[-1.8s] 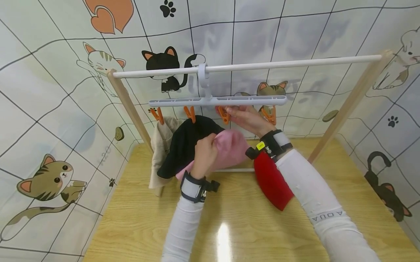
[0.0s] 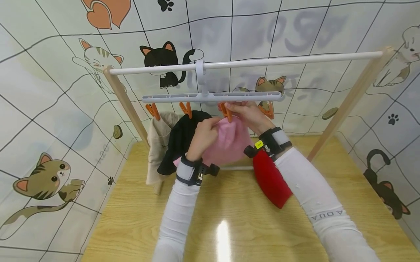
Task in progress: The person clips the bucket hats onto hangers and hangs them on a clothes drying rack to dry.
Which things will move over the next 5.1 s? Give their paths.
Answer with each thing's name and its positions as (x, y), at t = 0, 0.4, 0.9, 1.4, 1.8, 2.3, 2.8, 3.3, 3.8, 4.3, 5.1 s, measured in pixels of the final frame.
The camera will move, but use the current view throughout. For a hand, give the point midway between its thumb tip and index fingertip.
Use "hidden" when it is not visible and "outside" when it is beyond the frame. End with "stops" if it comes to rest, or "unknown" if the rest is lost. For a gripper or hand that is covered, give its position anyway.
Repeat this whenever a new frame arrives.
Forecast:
pink bucket hat: (226, 143) (225, 142) (224, 140) (228, 140) (231, 141) (231, 142) (231, 141) (228, 142) (236, 139) (225, 144) (225, 144)
red bucket hat: (272, 179) (272, 179) (272, 179) (272, 179) (272, 179) (272, 179) (272, 179) (272, 179) (272, 179) (272, 179) (279, 169)
pale gray hanger with orange clips: (212, 98) (212, 97) (216, 97) (216, 97) (216, 97) (220, 98) (221, 98) (219, 99) stops
left hand: (223, 124) (221, 122) (220, 123) (221, 126) (222, 126) (223, 127) (222, 127) (222, 125) (239, 135) (277, 173) (288, 200)
right hand: (226, 103) (227, 103) (234, 109) (256, 116) (277, 106) (280, 103) (276, 104) (273, 113) stops

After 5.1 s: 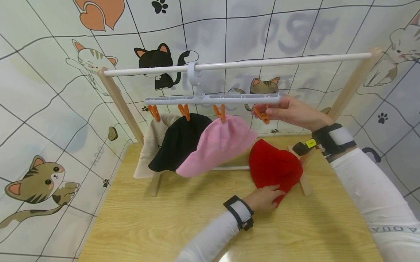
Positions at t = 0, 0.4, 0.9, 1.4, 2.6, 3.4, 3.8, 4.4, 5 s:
red bucket hat: (275, 168) (273, 169) (267, 173) (260, 176) (245, 176) (246, 176) (247, 174) (249, 168) (253, 163)
left hand: (284, 199) (280, 202) (272, 205) (262, 207) (262, 206) (256, 200) (257, 196) (253, 180) (253, 167)

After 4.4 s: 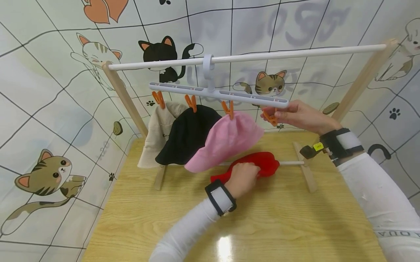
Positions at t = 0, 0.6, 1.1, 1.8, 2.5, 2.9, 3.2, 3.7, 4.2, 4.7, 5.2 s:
red bucket hat: (254, 164) (258, 160) (260, 160) (260, 156) (261, 153) (263, 149) (265, 147) (265, 145) (266, 143) (266, 140) (265, 137)
left hand: (258, 176) (258, 163) (259, 152) (259, 145) (261, 139) (264, 134) (267, 131) (271, 127) (271, 121) (269, 125) (255, 128)
right hand: (272, 115) (273, 114) (272, 116) (274, 107) (275, 104) (275, 105) (273, 104) (273, 106) (272, 105) (269, 106) (273, 101)

